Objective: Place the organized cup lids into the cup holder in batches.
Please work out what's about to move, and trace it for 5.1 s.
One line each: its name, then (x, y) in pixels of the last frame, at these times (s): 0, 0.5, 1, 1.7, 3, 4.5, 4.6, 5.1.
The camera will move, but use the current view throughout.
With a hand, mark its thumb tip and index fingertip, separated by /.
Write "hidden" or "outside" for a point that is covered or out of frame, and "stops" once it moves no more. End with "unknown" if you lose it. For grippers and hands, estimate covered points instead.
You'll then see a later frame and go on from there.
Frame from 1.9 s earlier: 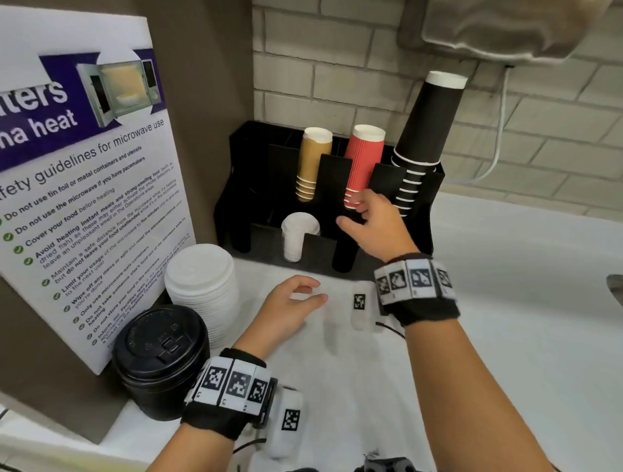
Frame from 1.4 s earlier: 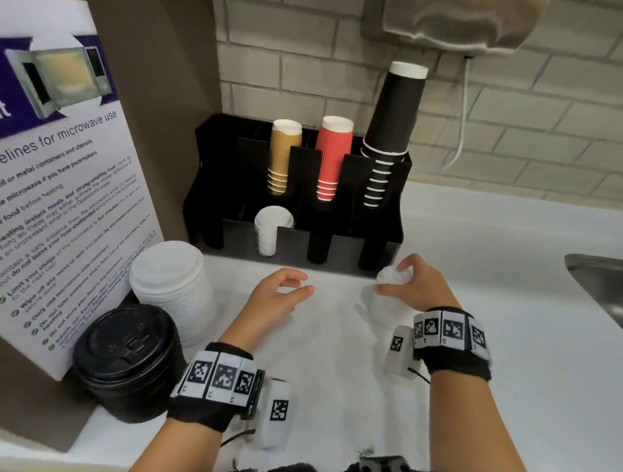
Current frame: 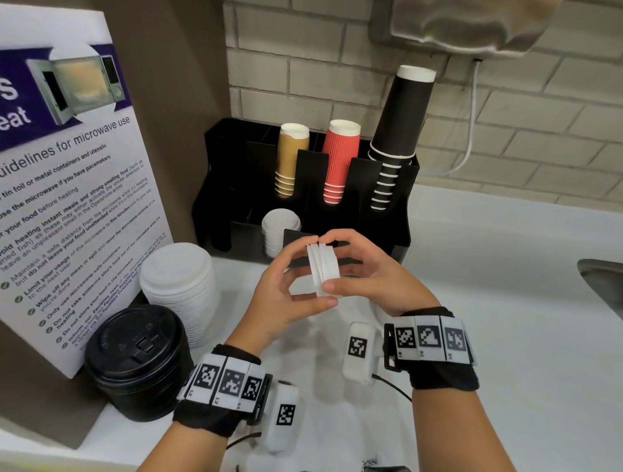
small bunch of white lids: (323, 269) (317, 264) (305, 256) (267, 211) (283, 215) stops
small bunch of white lids: hidden hidden hidden hidden (397, 290) (334, 260) (334, 259) (323, 252)
left hand: (336, 299)/(317, 240) (331, 296)/(313, 230) (328, 295)/(300, 226) (308, 289)/(303, 272) (321, 289)/(320, 277) (347, 293)/(326, 232) (345, 292)/(325, 232) (338, 290)/(310, 222)
right hand: (320, 286)/(318, 243) (321, 279)/(315, 234) (301, 285)/(303, 232) (277, 233)/(274, 196) (378, 306)/(397, 268) (335, 281)/(332, 237) (335, 279)/(331, 231) (313, 280)/(314, 230)

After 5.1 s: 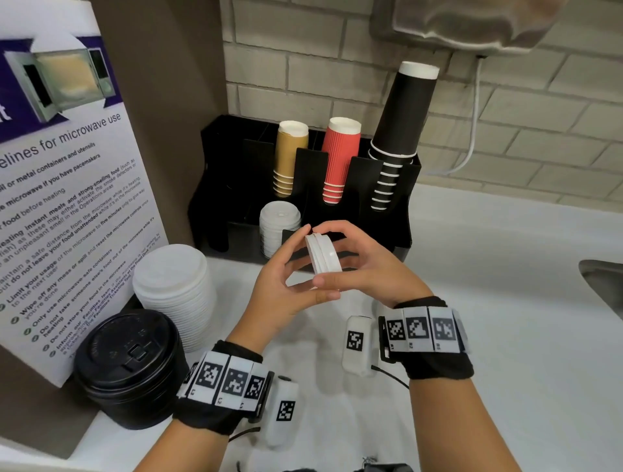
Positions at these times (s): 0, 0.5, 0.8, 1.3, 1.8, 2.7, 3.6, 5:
small bunch of white lids: (323, 256) (273, 202) (269, 209) (279, 209) (279, 209) (279, 209) hidden hidden
small bunch of white lids: hidden hidden hidden hidden (395, 298) (325, 278) (274, 194) (278, 206)
left hand: (338, 294)/(310, 223) (304, 281)/(296, 262) (304, 282)/(297, 267) (299, 280)/(296, 266) (305, 281)/(305, 268) (340, 307)/(321, 249) (301, 281)/(299, 267) (306, 283)/(308, 271)
right hand: (313, 284)/(313, 232) (274, 222)/(264, 182) (269, 226)/(266, 194) (317, 201)/(332, 176) (382, 321)/(393, 277) (319, 294)/(316, 252) (272, 212)/(275, 180) (384, 328)/(393, 289)

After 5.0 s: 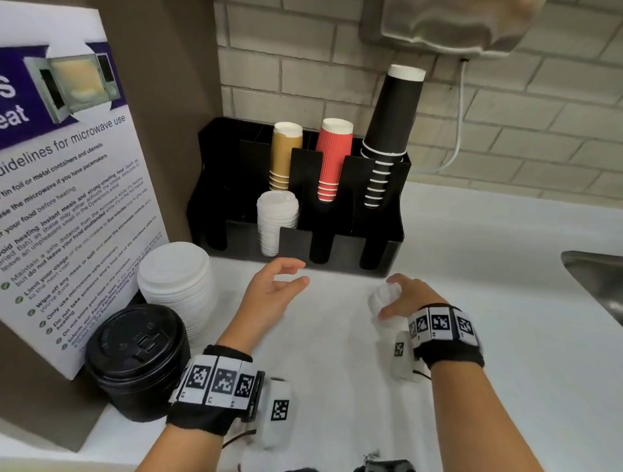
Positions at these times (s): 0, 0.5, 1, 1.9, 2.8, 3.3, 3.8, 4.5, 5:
small bunch of white lids: (386, 296) (335, 260) (324, 262) (269, 190) (275, 195) (275, 195) (275, 195) (275, 195) hidden
small bunch of white lids: hidden (384, 308) hidden hidden hidden (360, 289) (323, 259) (302, 187) (267, 191)
left hand: (305, 276)/(306, 264) (342, 301)/(321, 240) (337, 293)/(314, 236) (299, 271)/(295, 257) (306, 270)/(306, 257) (323, 288)/(317, 261) (331, 292)/(310, 237) (303, 274)/(298, 257) (306, 283)/(304, 268)
right hand: (380, 319)/(387, 282) (324, 281)/(323, 238) (317, 284)/(315, 242) (264, 210)/(271, 177) (374, 306)/(384, 279) (354, 309)/(352, 279) (317, 281)/(311, 237) (289, 198)/(301, 164) (271, 204)/(263, 175)

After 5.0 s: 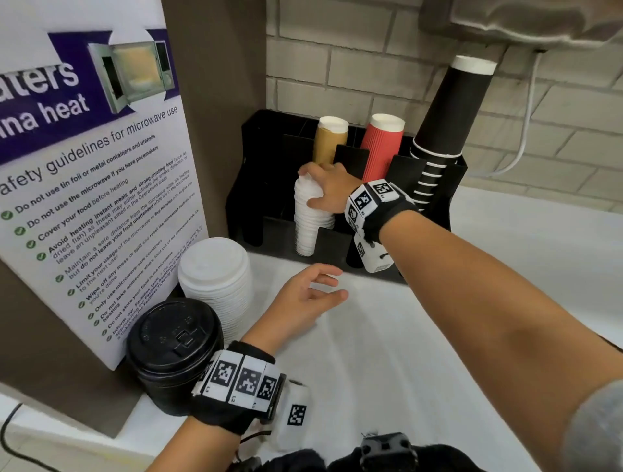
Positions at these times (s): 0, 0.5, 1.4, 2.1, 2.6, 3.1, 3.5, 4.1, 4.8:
tall stack of black lids: (175, 354) (175, 354) (197, 361) (266, 360) (312, 293) (301, 297) stops
small bunch of black lids: hidden hidden hidden hidden hidden hidden (296, 252) (309, 214) (339, 207)
left hand: (346, 291)/(345, 274) (365, 298)/(364, 282) (228, 365)/(183, 299) (271, 392)/(273, 317) (330, 290)/(308, 234) (318, 234)/(296, 198) (276, 233)/(272, 212) (339, 255)/(283, 177) (353, 244)/(309, 167)
right hand: (311, 203)/(305, 172) (308, 212)/(306, 157) (247, 399)/(233, 357) (287, 382)/(275, 343) (317, 306)/(318, 260) (314, 289)/(314, 225) (295, 285)/(274, 234) (308, 236)/(288, 184) (336, 228)/(326, 177)

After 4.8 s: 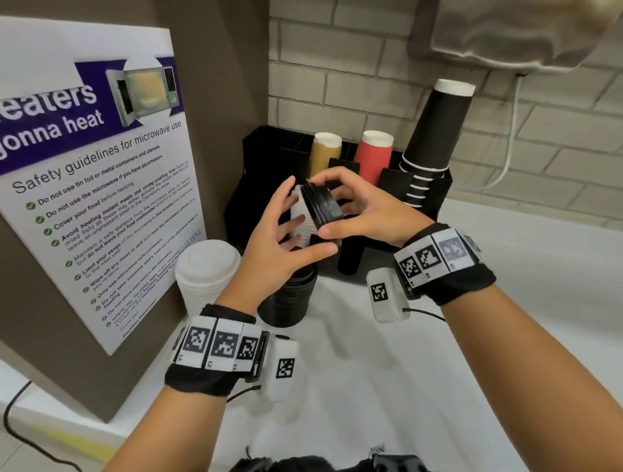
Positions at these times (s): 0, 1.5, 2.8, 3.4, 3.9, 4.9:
small bunch of black lids: hidden (290, 264) (305, 226) (310, 233) (349, 204) hidden
left hand: (332, 245)/(295, 176) (269, 235)/(267, 215) (310, 263)/(289, 195) (320, 272)/(299, 201) (302, 248)/(284, 193) (267, 239)/(264, 214)
right hand: (319, 231)/(312, 185) (300, 239)/(298, 224) (300, 245)/(298, 196) (308, 258)/(308, 203) (336, 212)/(354, 176) (348, 274)/(337, 234)

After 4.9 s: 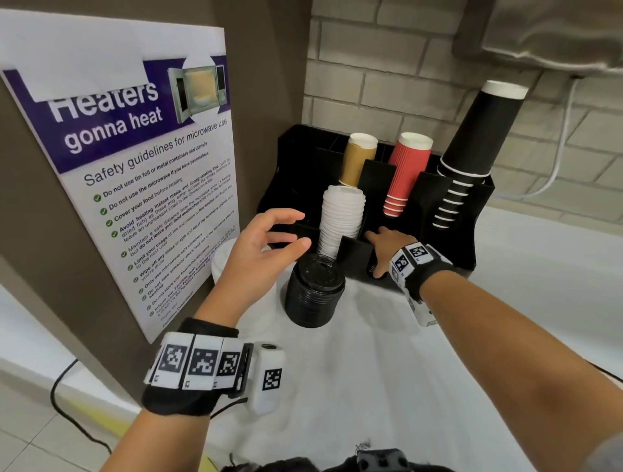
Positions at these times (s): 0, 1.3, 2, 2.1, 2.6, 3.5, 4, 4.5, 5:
small bunch of black lids: (319, 273) (330, 244) (355, 244) (355, 244) (347, 241) (383, 232) (384, 238) (385, 246) (385, 246)
left hand: (306, 239)/(304, 215) (308, 240)/(301, 208) (359, 281)/(338, 207) (356, 280)/(337, 206) (354, 278)/(335, 208) (315, 245)/(311, 213) (308, 247)/(304, 220) stops
right hand: (378, 278)/(367, 236) (313, 263)/(319, 216) (346, 266)/(349, 210) (348, 265)/(348, 209) (342, 268)/(338, 208) (382, 252)/(381, 212) (376, 274)/(371, 233) (307, 297)/(306, 253) (307, 296)/(303, 254)

